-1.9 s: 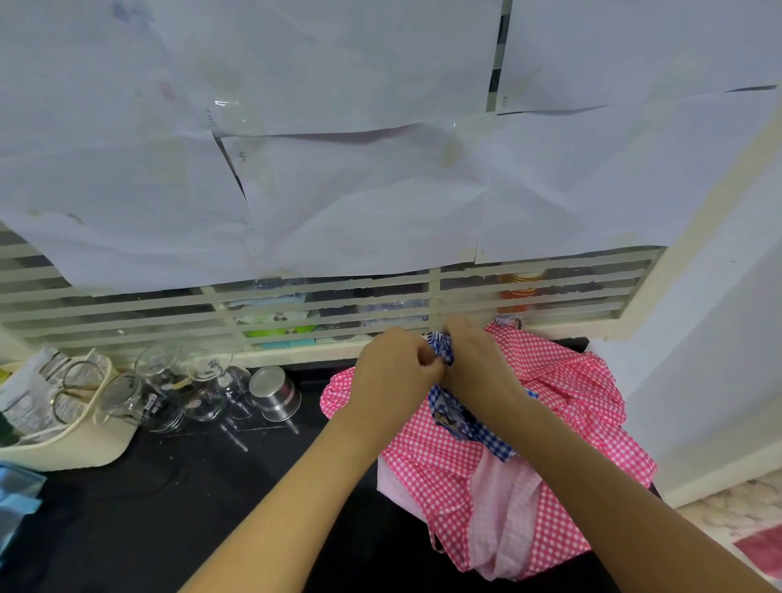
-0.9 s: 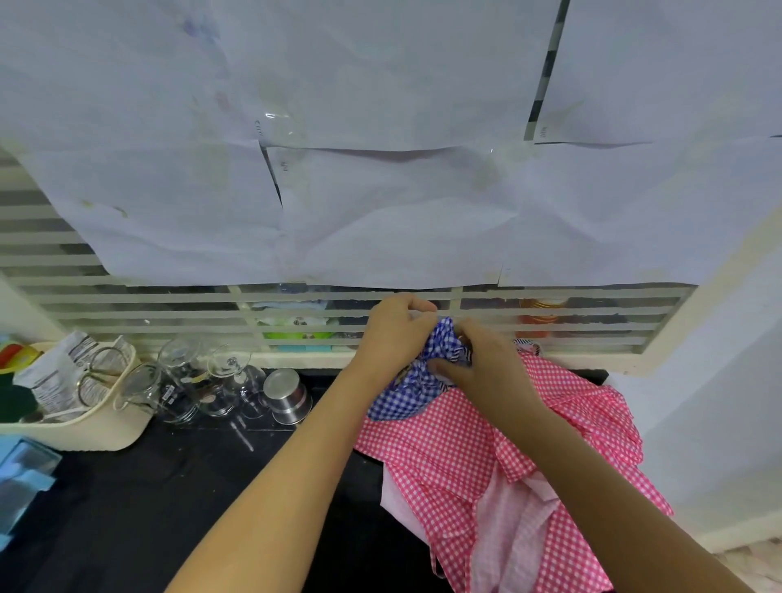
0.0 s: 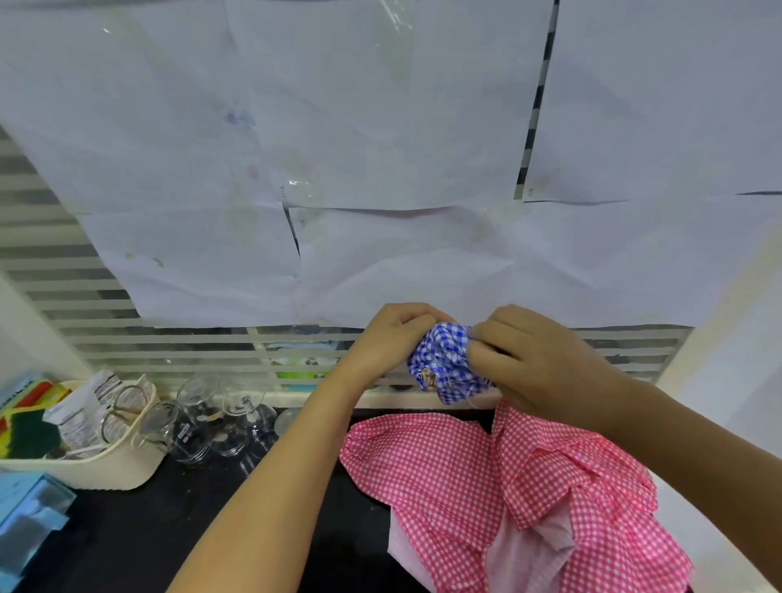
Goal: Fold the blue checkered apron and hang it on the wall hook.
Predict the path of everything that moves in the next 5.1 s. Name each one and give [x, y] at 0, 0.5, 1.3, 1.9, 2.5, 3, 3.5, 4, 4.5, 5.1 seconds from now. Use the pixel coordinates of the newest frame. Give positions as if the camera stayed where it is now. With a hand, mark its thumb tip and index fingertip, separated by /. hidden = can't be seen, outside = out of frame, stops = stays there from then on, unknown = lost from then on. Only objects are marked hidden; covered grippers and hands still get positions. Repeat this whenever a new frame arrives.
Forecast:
blue checkered apron: [446, 362] [508, 311] [509, 269] [561, 239] [543, 323] [557, 331] [595, 329] [559, 268] [563, 225] [542, 219]
left hand: [434, 320]/[459, 329] [468, 330]/[500, 333] [464, 287]/[466, 264] [570, 281]/[512, 182] [548, 322]/[534, 258] [537, 304]/[551, 280] [573, 353]/[567, 277] [552, 287]/[538, 245] [553, 219]/[549, 197] [518, 155]/[526, 159]
right hand: [483, 347]/[477, 356] [562, 254]/[561, 256] [511, 271]/[531, 277] [550, 265]/[591, 224] [599, 323]/[570, 294] [597, 299]/[560, 255] [599, 285]/[616, 279] [556, 286]/[562, 251] [559, 249]/[557, 227] [582, 228]/[566, 224]

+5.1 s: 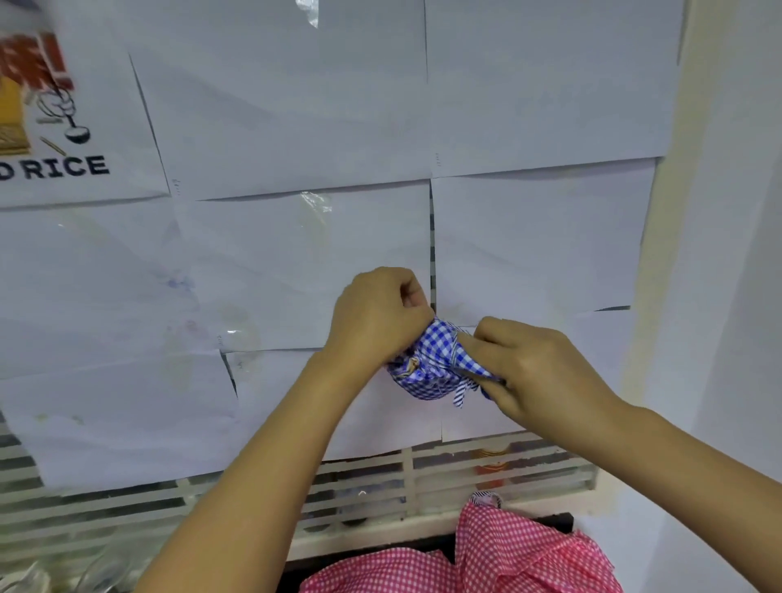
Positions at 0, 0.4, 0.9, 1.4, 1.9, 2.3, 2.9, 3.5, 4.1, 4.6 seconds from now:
blue checkered apron: [442, 358] [479, 260] [444, 149] [342, 179] [186, 251] outside hidden hidden hidden hidden
left hand: [417, 306]/[423, 310] [489, 269]/[466, 248] [435, 190]/[418, 153] [341, 217]/[336, 173] [223, 278]/[199, 220] [55, 388]/[62, 313] unknown
right hand: [471, 367]/[461, 361] [515, 256]/[488, 240] [478, 136]/[442, 78] [378, 183]/[366, 147] [245, 240]/[274, 243] [111, 326]/[85, 317] unknown

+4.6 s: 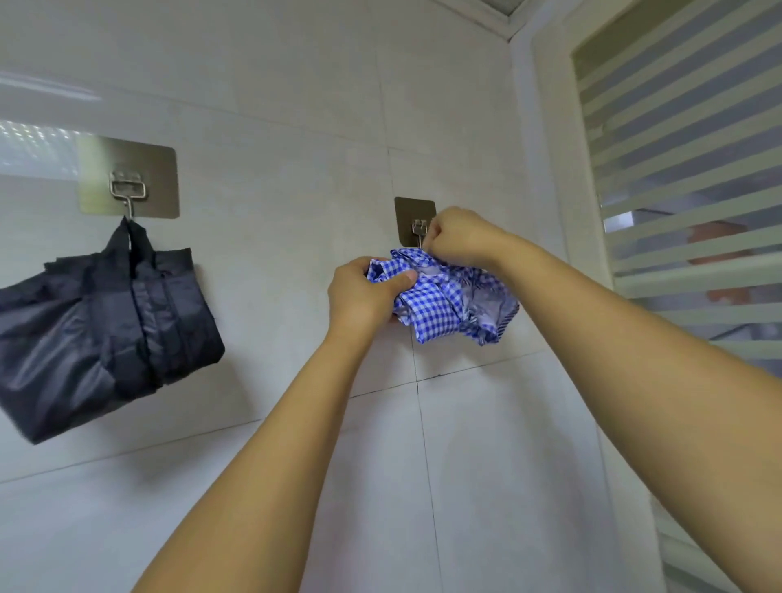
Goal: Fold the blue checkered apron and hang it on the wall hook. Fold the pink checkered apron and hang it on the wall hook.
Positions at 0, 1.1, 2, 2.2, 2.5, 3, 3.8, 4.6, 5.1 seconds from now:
blue checkered apron: [445, 296] [453, 338] hidden hidden hidden hidden hidden hidden hidden
left hand: [410, 273]/[397, 272] outside unknown
right hand: [432, 242]/[432, 252] outside unknown

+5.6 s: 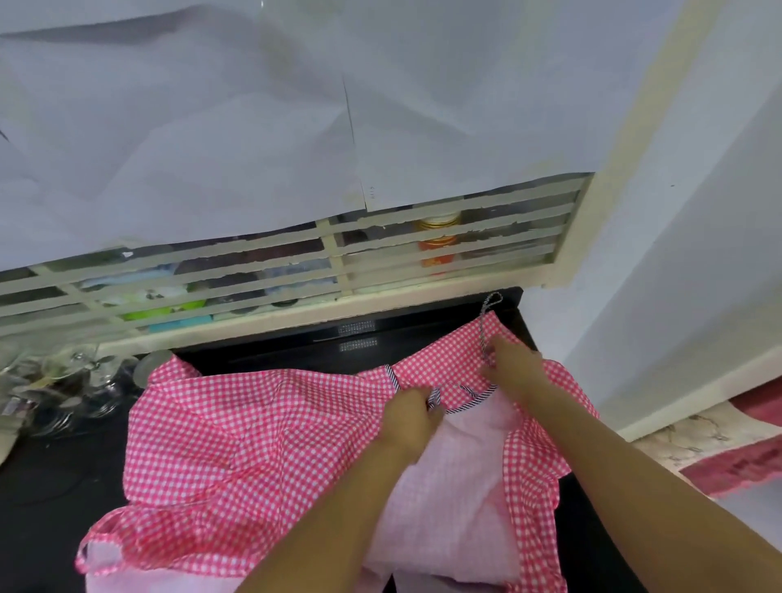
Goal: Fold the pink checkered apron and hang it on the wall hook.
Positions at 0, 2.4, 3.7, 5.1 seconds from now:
pink checkered apron: [354, 471] [225, 402] [251, 523] [391, 441]
left hand: [444, 404]/[433, 410] [156, 164]/[184, 170] [209, 538]/[206, 477] [486, 332]/[487, 349]
right hand: [480, 367]/[487, 347] [322, 270]/[320, 286] [383, 454]/[383, 452] [560, 356]/[559, 362]

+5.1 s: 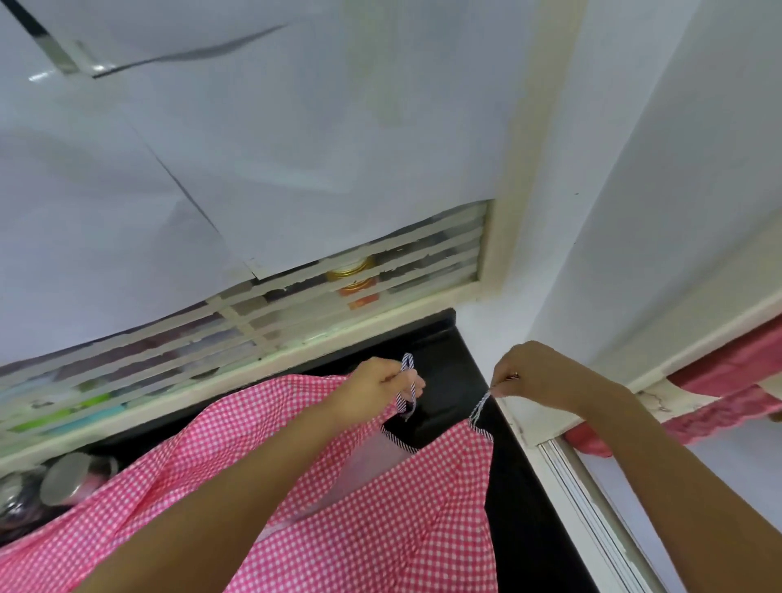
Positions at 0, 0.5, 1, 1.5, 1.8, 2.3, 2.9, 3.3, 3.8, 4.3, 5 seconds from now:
pink checkered apron: [330, 514] [333, 494] [341, 486] [333, 484] [334, 478] [313, 488] [313, 489] [315, 491] [325, 492] [315, 497] [302, 500]
left hand: [415, 374]/[419, 393] [427, 299]/[436, 308] [466, 307]/[474, 323] [422, 283]/[435, 303] [430, 283]/[449, 302] [413, 309]/[425, 331] [402, 302]/[407, 327] [404, 330]/[400, 330] [372, 378]/[371, 378] [394, 344]/[395, 341] [388, 320]/[404, 328]
right hand: [492, 388]/[492, 392] [521, 346]/[524, 354] [477, 309]/[478, 313] [453, 277]/[441, 283] [438, 283]/[417, 303] [416, 306]/[406, 315] [410, 290]/[403, 351] [403, 323]/[381, 362] [397, 332]/[404, 362] [394, 325]/[383, 332] [380, 325]/[369, 317]

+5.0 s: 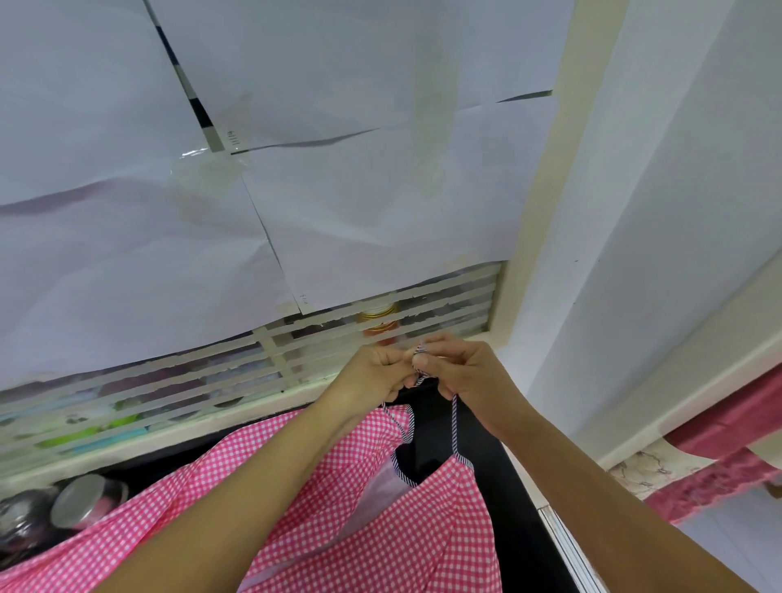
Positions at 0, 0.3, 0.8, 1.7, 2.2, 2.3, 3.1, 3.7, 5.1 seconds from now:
pink checkered apron: [336, 520] [335, 522] [331, 529] [330, 535] [324, 535] [324, 537] [322, 537] [316, 540] [326, 530]
left hand: [417, 357]/[429, 366] [414, 371]/[431, 368] [413, 357]/[429, 366] [417, 359]/[426, 363] [413, 370]/[420, 376] [411, 369]/[418, 377] [413, 362]/[415, 361] stops
right hand: [416, 359]/[404, 352] [414, 349]/[408, 343] [418, 363]/[410, 351] [413, 373]/[411, 339] [417, 383]/[412, 361] [419, 381]/[413, 365] [423, 366]/[413, 369] [425, 362]/[410, 361] [433, 344]/[436, 354]

